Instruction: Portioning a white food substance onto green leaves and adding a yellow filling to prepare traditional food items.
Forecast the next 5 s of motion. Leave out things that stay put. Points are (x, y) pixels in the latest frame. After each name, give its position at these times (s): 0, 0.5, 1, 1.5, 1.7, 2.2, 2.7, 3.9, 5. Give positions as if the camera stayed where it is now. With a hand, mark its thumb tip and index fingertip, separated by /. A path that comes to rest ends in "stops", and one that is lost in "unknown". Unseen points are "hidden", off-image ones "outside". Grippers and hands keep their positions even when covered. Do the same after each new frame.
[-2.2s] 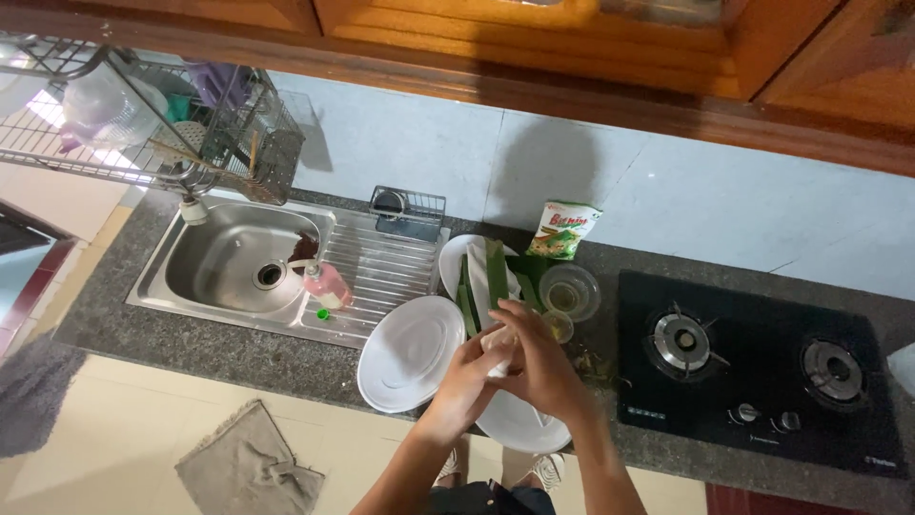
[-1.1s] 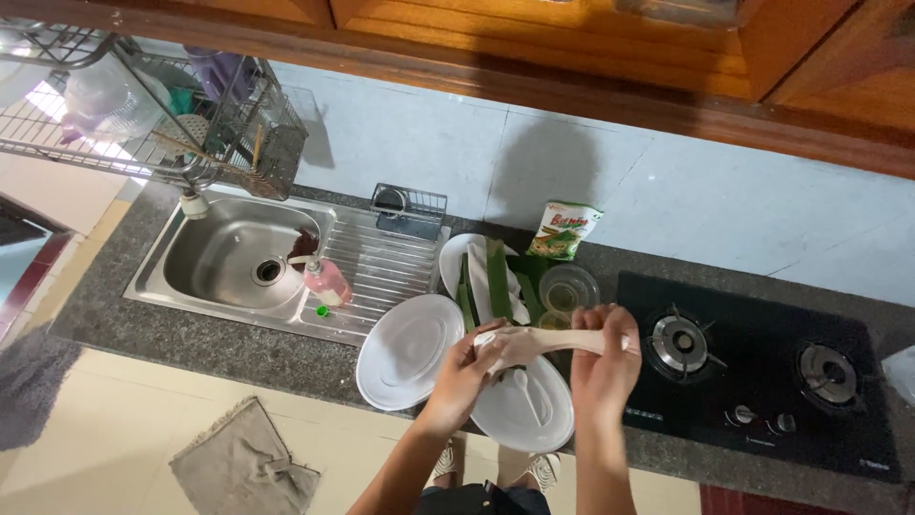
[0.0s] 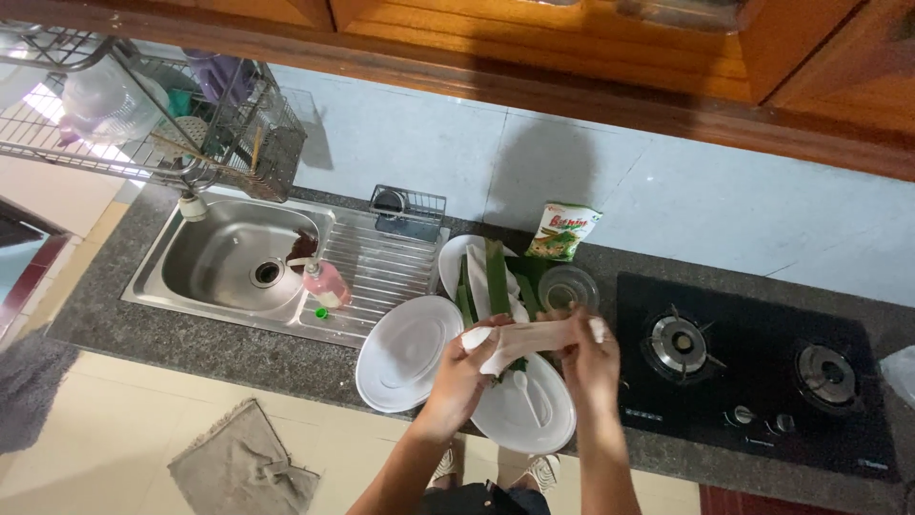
white dough lump: (526, 339) (502, 351) (523, 347) (522, 350) (505, 354) (524, 352) (521, 353) (532, 365) (530, 356)
left hand: (498, 334)/(509, 321) (498, 330)/(527, 331) (525, 347)/(539, 330) (459, 317)/(499, 330) (485, 319)/(526, 321) (515, 342)/(530, 331) (471, 324)/(492, 331) (509, 366)/(518, 352) (513, 349)/(531, 344)
right hand: (580, 316)/(571, 308) (482, 368)/(499, 312) (546, 338)/(534, 325) (583, 328)/(587, 318) (474, 381)/(511, 315) (525, 371)/(538, 339) (567, 345)/(553, 338) (569, 355)/(553, 339) (555, 345)/(545, 331)

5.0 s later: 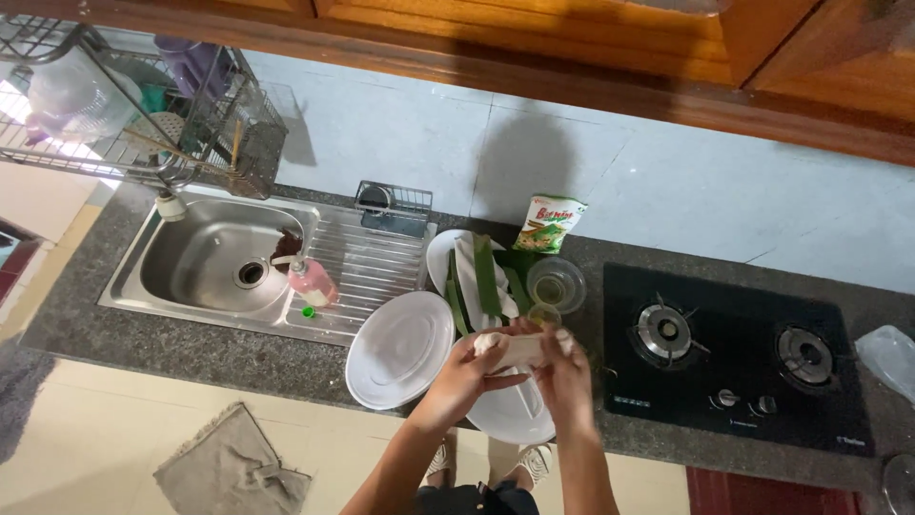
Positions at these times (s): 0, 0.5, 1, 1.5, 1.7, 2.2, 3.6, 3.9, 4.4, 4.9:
white dough lump: (522, 346) (499, 343) (524, 342) (527, 339) (509, 333) (530, 346) (515, 346) (509, 347) (530, 349) (498, 360)
left hand: (505, 340)/(523, 335) (495, 326)/(520, 336) (511, 329)/(532, 328) (503, 339)/(517, 331) (502, 326)/(514, 319) (510, 349)/(525, 334) (521, 354)/(530, 331) (499, 342)/(516, 330) (500, 348)/(514, 337) (496, 334)/(532, 339)
right hand: (546, 335)/(536, 322) (500, 356)/(512, 307) (542, 329)/(527, 318) (525, 340)/(555, 301) (553, 342)/(553, 298) (578, 325)/(578, 322) (496, 361)/(500, 319) (580, 339)/(571, 314) (595, 335)/(596, 325) (484, 376)/(499, 325)

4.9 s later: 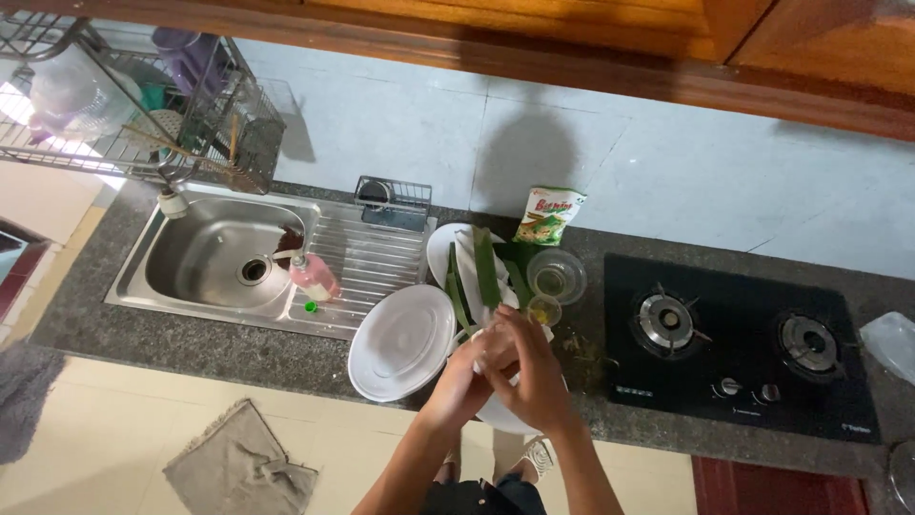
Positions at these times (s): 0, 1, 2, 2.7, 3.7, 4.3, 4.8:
white dough lump: (493, 348) (502, 344) (526, 332) (525, 342) (515, 366) (507, 355) (498, 358)
left hand: (490, 322)/(526, 326) (492, 323)/(520, 338) (495, 324)/(513, 318) (516, 336)/(530, 329) (526, 367)/(538, 336) (488, 330)/(506, 304) (481, 336)/(508, 319)
right hand: (479, 364)/(494, 314) (493, 359)/(506, 313) (574, 330)/(572, 307) (547, 332)/(547, 321) (532, 347)/(530, 320) (502, 345)/(500, 312) (501, 363)/(492, 325)

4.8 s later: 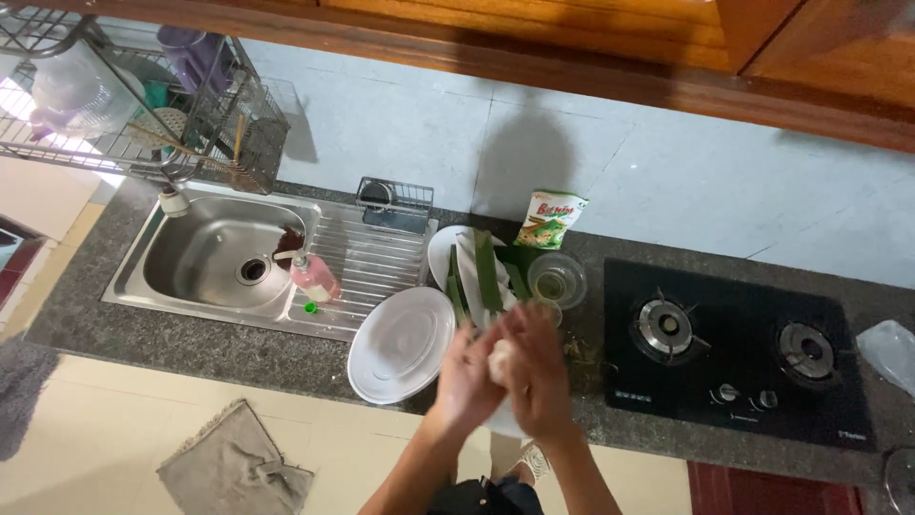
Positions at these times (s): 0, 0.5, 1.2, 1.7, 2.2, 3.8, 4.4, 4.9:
white dough lump: (500, 362) (497, 366) (533, 365) (574, 352) hidden (486, 354) (481, 373) (470, 345)
left hand: (484, 339)/(511, 323) (479, 329)/(516, 325) (472, 338)/(546, 361) (459, 331)/(538, 341) (463, 334)/(534, 357) (496, 330)/(490, 318) (471, 324)/(510, 319) (451, 320)/(478, 305)
right hand: (504, 367)/(496, 329) (479, 394)/(486, 358) (521, 351)/(520, 338) (573, 348)/(571, 328) (519, 362)/(517, 341) (500, 354)/(496, 319) (462, 381)/(468, 324) (606, 335)/(542, 302)

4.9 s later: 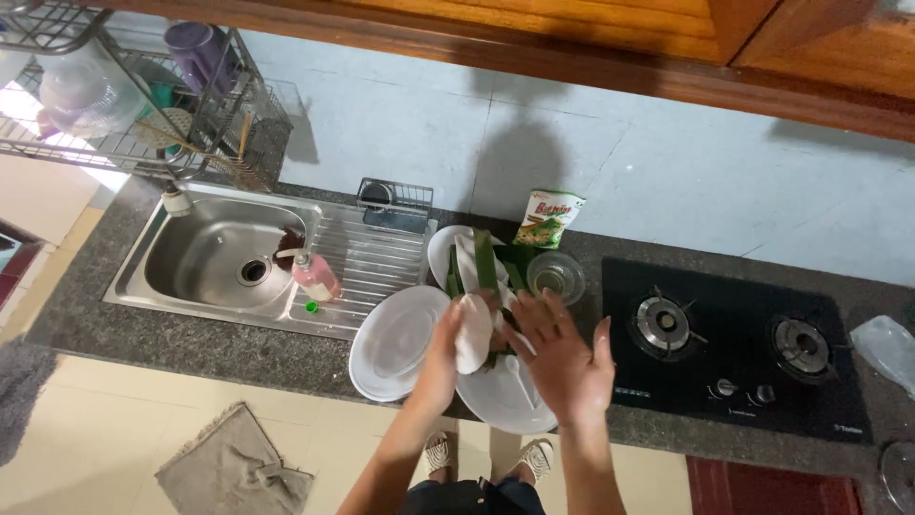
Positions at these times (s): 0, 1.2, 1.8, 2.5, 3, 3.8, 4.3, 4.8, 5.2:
white dough lump: (473, 333) (552, 352) (529, 314) (546, 324) (501, 320) (496, 344) (501, 348) (505, 341) (503, 333)
left hand: (455, 308)/(481, 295) (558, 335)/(562, 318) (504, 300)/(487, 299) (571, 362)/(570, 290) (459, 285)/(492, 266) (497, 326)/(504, 297) (491, 318)/(508, 308) (470, 297)/(505, 282) (502, 324)/(505, 287)
right hand: (607, 321)/(544, 290) (514, 349)/(520, 330) (550, 302)/(511, 282) (554, 305)/(526, 282) (503, 332)/(510, 281) (486, 332)/(492, 283) (478, 343)/(468, 297) (478, 347)/(485, 289) (482, 349)/(490, 274)

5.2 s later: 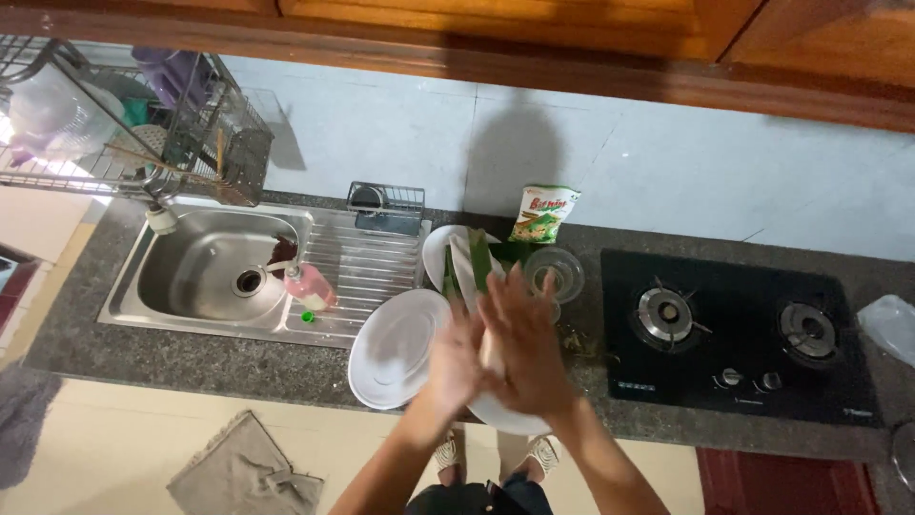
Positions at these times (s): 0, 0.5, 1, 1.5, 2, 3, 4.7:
white dough lump: (492, 352) (483, 358) (474, 364) (467, 337) (471, 350) (485, 349) hidden
left hand: (493, 340)/(495, 300) (455, 297)/(501, 300) (427, 290)/(496, 262) (456, 338)/(468, 264) (449, 342)/(477, 270) (447, 328)/(480, 244) (547, 363)/(531, 280)
right hand: (467, 376)/(472, 298) (452, 397)/(472, 290) (459, 389)/(464, 288) (456, 377)/(489, 267) (454, 391)/(488, 274) (445, 375)/(470, 264) (475, 362)/(483, 321)

